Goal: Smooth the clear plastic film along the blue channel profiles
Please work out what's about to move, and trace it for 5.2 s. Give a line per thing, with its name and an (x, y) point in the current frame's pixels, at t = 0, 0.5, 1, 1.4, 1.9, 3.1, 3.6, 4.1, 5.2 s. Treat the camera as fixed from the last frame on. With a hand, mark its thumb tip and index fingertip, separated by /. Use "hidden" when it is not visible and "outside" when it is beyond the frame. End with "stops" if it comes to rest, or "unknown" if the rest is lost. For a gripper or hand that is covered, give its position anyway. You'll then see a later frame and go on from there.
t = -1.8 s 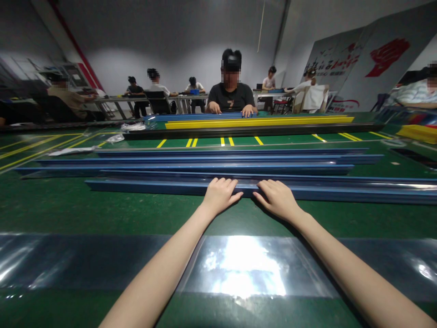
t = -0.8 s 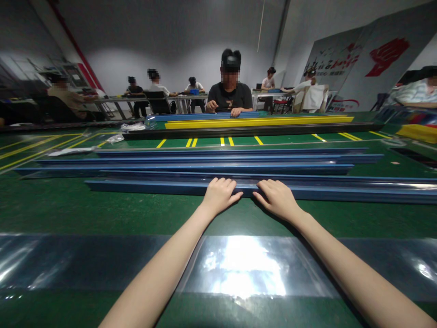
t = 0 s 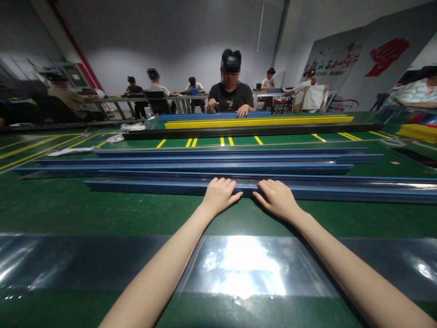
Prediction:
long blue channel profile: (249, 188) (249, 188) (248, 188) (248, 188) (249, 188) (258, 189) (257, 189) (257, 189) (255, 192)
left hand: (242, 193)/(232, 189) (242, 193)/(232, 189) (242, 193)/(233, 189) (242, 193)/(233, 189) (241, 192)/(235, 187) (244, 193)/(232, 189) (244, 193)/(231, 190) (235, 183)/(227, 187) (234, 185)/(228, 190)
right hand: (255, 193)/(258, 192) (255, 193)/(258, 192) (255, 193)/(258, 192) (255, 191)/(260, 193) (257, 190)/(262, 193) (279, 191)/(282, 196) (271, 193)/(277, 193) (251, 194)/(253, 193) (254, 198)/(257, 197)

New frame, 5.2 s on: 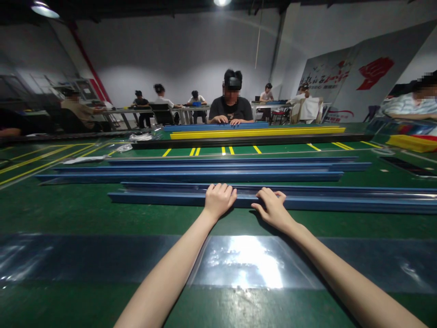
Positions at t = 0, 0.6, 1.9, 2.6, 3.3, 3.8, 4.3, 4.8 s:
left hand: (235, 190)/(229, 195) (231, 190)/(229, 195) (245, 201)/(235, 198) (241, 204)/(236, 199) (235, 202)/(225, 197) stops
right hand: (253, 203)/(256, 202) (254, 198)/(256, 199) (261, 199)/(264, 202) (256, 200)/(263, 201) (257, 200)/(264, 202) (252, 200)/(256, 200) (241, 200)/(247, 201) (241, 200)/(248, 201)

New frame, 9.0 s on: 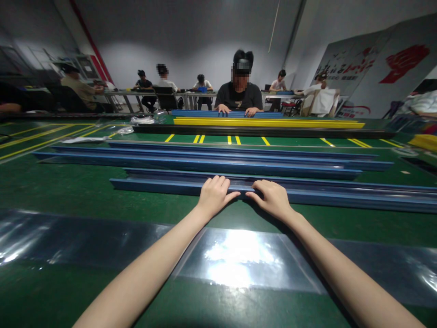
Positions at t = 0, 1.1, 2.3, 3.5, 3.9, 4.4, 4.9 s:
right hand: (247, 193)/(253, 193) (247, 193)/(251, 192) (247, 194)/(247, 187) stops

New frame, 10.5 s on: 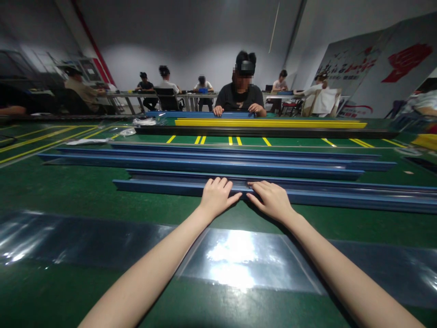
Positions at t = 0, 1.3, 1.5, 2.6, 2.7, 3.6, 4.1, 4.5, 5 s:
long blue channel profile: (257, 190) (255, 189) (255, 189) (252, 189) (252, 190) (251, 189) (246, 190) stops
left hand: (240, 193)/(230, 189) (240, 194)/(230, 189) (236, 190)/(229, 190) (233, 184)/(230, 190) (233, 183)/(230, 191) (208, 192)/(211, 189) (215, 197)/(210, 192) (219, 199)/(213, 191) (220, 199)/(214, 188)
right hand: (249, 195)/(248, 188) (249, 194)/(255, 195) (249, 195)/(255, 195) (249, 194)/(254, 194) (250, 194)/(254, 194) (254, 193)/(258, 197) (263, 194)/(266, 199) (263, 198)/(268, 200) (258, 200)/(254, 191)

